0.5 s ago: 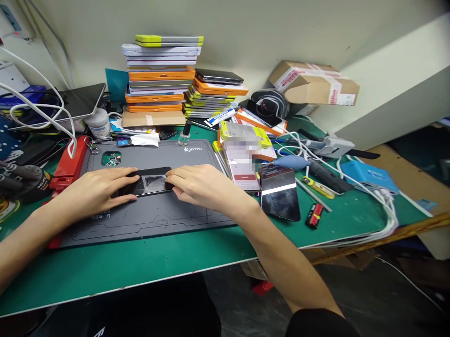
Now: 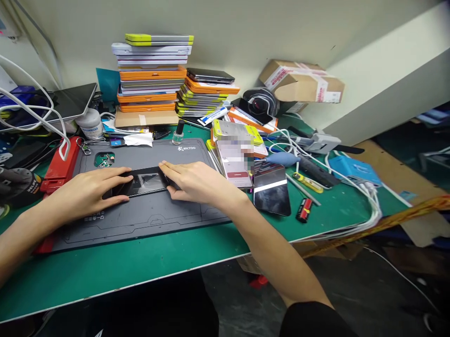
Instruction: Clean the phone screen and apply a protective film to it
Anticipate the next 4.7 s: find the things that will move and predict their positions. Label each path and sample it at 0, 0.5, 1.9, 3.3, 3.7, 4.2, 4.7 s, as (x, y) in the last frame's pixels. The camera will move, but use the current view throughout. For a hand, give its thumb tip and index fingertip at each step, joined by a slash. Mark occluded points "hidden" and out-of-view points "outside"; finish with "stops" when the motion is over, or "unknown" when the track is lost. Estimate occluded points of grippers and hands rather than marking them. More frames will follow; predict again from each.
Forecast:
clear glass screen protector: (141, 181) (142, 180) (139, 181) (147, 189) (145, 187) (143, 179) (142, 179)
left hand: (127, 201)/(133, 180) (126, 201)/(132, 180) (126, 201)/(133, 180) (133, 201)/(136, 190) (130, 206)/(134, 190) (128, 201)/(134, 180) (130, 201)/(136, 181)
right hand: (171, 183)/(160, 166) (172, 177)/(159, 166) (166, 184)/(161, 176) (164, 188)/(164, 182) (159, 190)/(156, 174) (161, 189)/(154, 173) (165, 189)/(154, 166)

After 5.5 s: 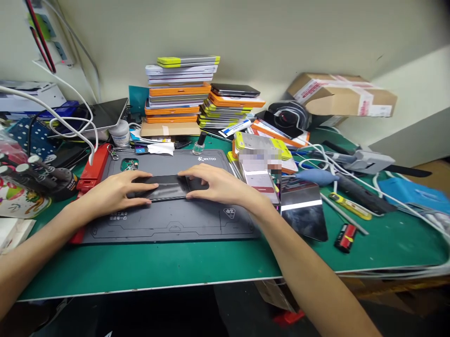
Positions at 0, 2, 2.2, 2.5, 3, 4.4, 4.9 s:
clear glass screen protector: (165, 185) (155, 167) stops
small yellow squeeze bottle: hidden hidden (29, 223) (142, 190) (143, 187) hidden hidden
right hand: (184, 195)/(176, 177) (174, 187)/(169, 169) (175, 175)/(169, 166) (180, 165)/(170, 164) (185, 159)/(172, 163) (180, 170)/(171, 164) (147, 156)/(148, 145)

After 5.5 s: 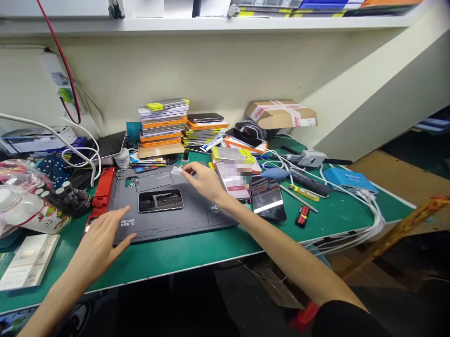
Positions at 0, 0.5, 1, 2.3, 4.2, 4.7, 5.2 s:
white cleaning wipe: (179, 175) (177, 194) (181, 200) (169, 193) (142, 216) (141, 199) (136, 207)
left hand: (128, 233)/(126, 206) (155, 213)/(147, 187) (155, 213)/(149, 191) (157, 215)/(151, 192) outside unknown
right hand: (182, 171)/(181, 174) (181, 195)/(178, 196) (186, 207)/(177, 202) (177, 207)/(166, 193) (149, 234)/(139, 211) (140, 220)/(136, 200) (137, 231)/(134, 208)

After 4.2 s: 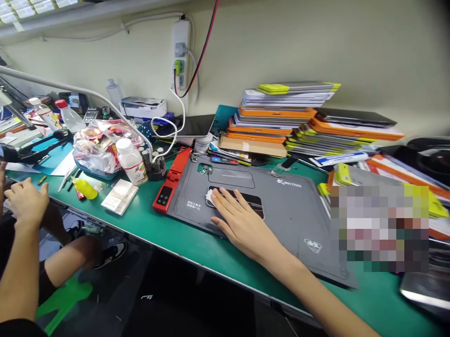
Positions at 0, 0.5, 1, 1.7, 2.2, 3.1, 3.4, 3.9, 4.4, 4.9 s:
white cleaning wipe: (212, 198) (217, 181) (210, 187) (300, 209) stops
small brass-colored brush tool: hidden hidden hidden (252, 192) (281, 192) (278, 198) (277, 197) (278, 196) (281, 194) (272, 197)
right hand: (210, 218)/(207, 192) (206, 201)/(205, 180) (201, 209)/(202, 187) (272, 201)/(261, 185) (291, 189)/(280, 192) (286, 198)/(280, 200) (286, 198)/(279, 201) (288, 197)/(282, 197) (279, 195)/(277, 195) (275, 197)/(267, 200)

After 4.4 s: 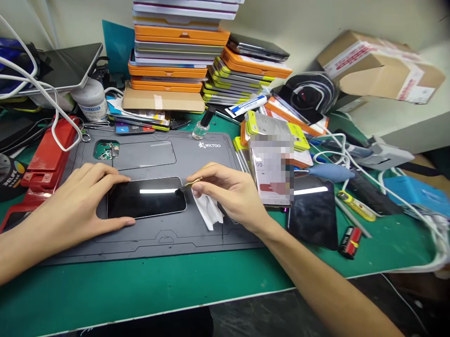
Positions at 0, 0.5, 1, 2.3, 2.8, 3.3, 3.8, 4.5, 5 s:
small brass-colored brush tool: (191, 183) (184, 187) (184, 187) (184, 185) (185, 188) (184, 190) (184, 189) (207, 162) (205, 166)
right hand: (189, 187)/(189, 184) (187, 187)/(180, 194) (187, 187)/(182, 195) (188, 187)/(183, 195) (187, 187)/(182, 195) (187, 188)/(183, 196) (187, 188)/(182, 195) (213, 164)/(206, 164) (198, 207)/(197, 188)

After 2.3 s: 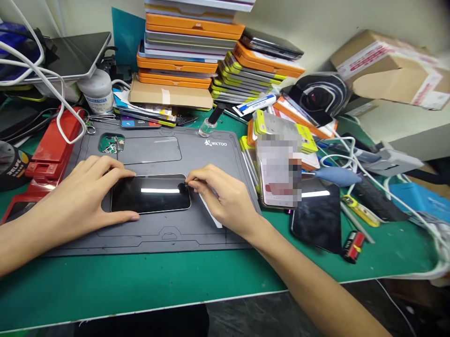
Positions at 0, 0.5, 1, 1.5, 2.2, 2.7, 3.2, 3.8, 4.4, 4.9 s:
white cleaning wipe: (214, 216) (214, 216) (214, 216) (214, 216) (214, 216) (218, 207) (179, 206) (165, 213) (161, 211) (172, 204)
small brass-colored brush tool: (189, 182) (190, 184) (189, 186) (189, 186) (212, 159) (211, 163) stops
left hand: (141, 217)/(135, 180) (141, 216)/(135, 179) (140, 217)/(134, 180) (141, 216)/(135, 180) (140, 212)/(128, 175) (139, 214)/(130, 176) (112, 167)/(114, 175) (104, 162)/(102, 173) (106, 162)/(104, 168) (110, 166)/(109, 170)
right hand: (193, 183)/(187, 192) (192, 184)/(187, 191) (192, 185)/(188, 192) (192, 184)/(187, 192) (219, 162)/(212, 161) (202, 204)/(202, 186) (187, 203)/(181, 195) (157, 218)/(163, 180) (170, 211)/(158, 189) (189, 174)/(176, 171)

